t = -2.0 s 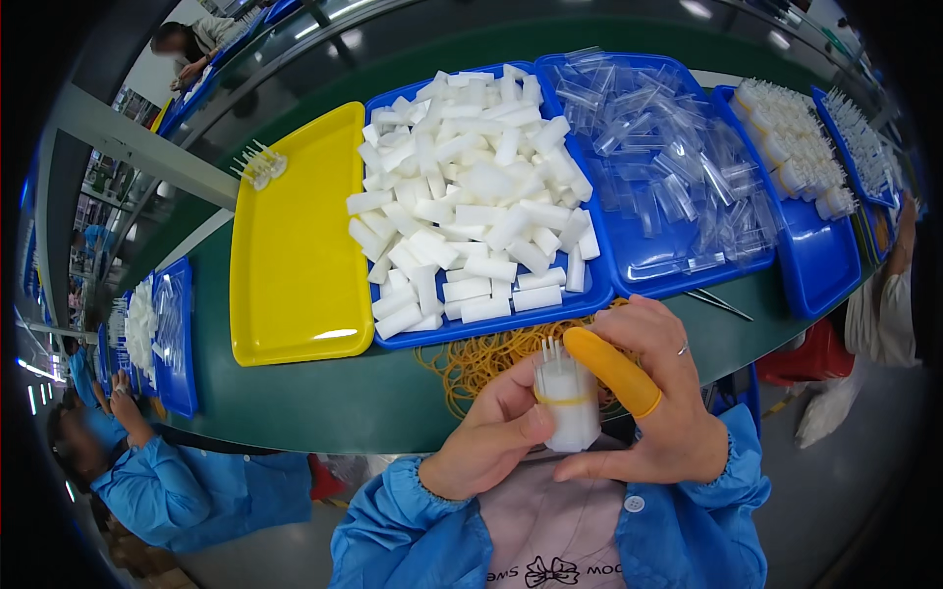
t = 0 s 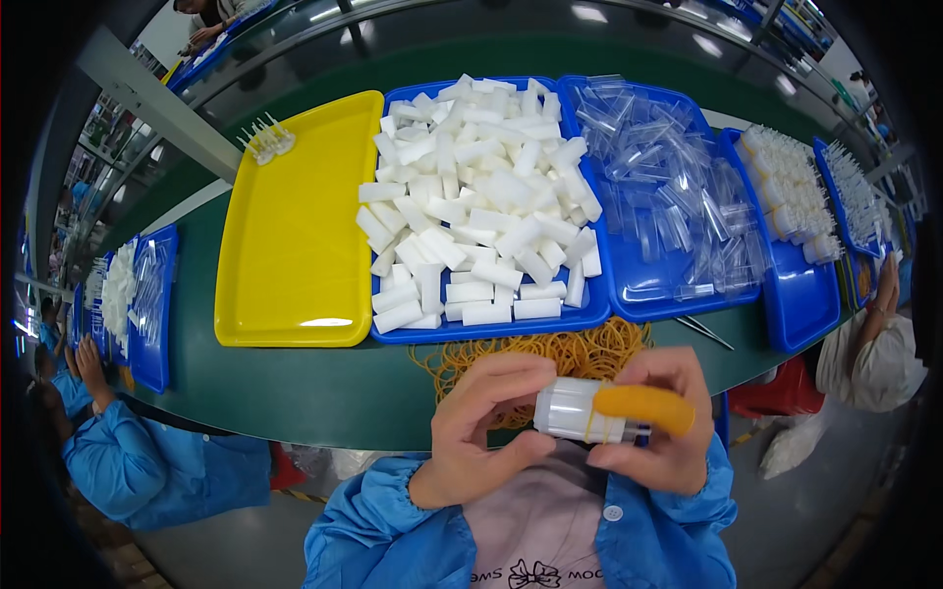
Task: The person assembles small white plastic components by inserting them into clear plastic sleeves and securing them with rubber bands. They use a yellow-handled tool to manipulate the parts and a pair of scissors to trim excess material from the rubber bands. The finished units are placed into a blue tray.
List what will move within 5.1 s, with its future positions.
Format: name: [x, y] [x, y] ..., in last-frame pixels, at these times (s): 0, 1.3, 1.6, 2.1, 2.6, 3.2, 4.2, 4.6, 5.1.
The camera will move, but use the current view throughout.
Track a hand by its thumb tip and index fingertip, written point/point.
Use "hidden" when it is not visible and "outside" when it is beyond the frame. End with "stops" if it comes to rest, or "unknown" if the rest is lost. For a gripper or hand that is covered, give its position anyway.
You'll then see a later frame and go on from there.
rubber-banded white assembly: [585, 411] [814, 253] stops
white plastic base with prongs: [262, 149] [259, 147] [255, 142] [284, 169] [312, 320] [413, 450] [544, 474] [527, 433] [496, 419]
white sleeve piece: hidden hidden hidden hidden hidden [617, 220] [584, 419] [522, 403] [496, 390]
left hand: [560, 459]/[543, 370] [275, 160]/[276, 143] [264, 143]/[264, 126] [288, 180]/[290, 167] [318, 336]/[304, 318] [434, 445]/[418, 430] [512, 494]/[519, 467] [509, 458]/[493, 425] [477, 436]/[458, 406]
right hand: [584, 458]/[606, 397] [814, 255]/[834, 243] [817, 246]/[835, 229] [662, 159]/[655, 143] [630, 157]/[593, 147] [635, 232]/[618, 199] [604, 396]/[596, 376] [573, 390]/[574, 340] [597, 277]/[604, 254]

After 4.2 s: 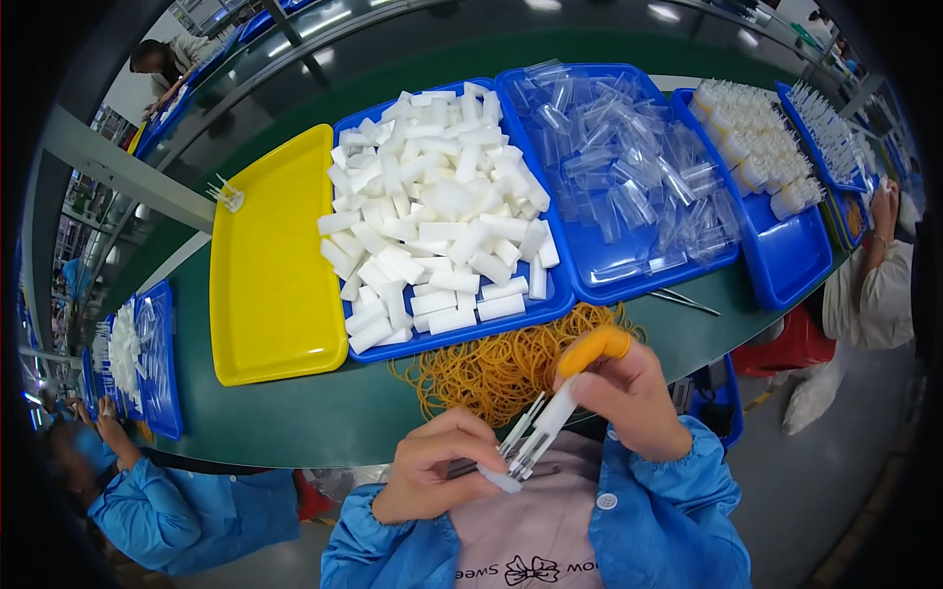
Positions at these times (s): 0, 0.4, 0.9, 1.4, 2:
white plastic base with prongs: [507, 468] [490, 432] [459, 421] [456, 418] [466, 429]
white sleeve piece: [556, 409] [499, 401] [471, 392] [473, 391] [487, 408]
left hand: [500, 490]/[501, 463] [494, 455]/[472, 426] [459, 438]/[437, 412] [450, 432]/[437, 412] [449, 437]/[447, 426]
right hand: [572, 384]/[563, 365] [541, 382]/[532, 333] [560, 266]/[563, 241] [562, 248]/[560, 238] [550, 277]/[536, 259]

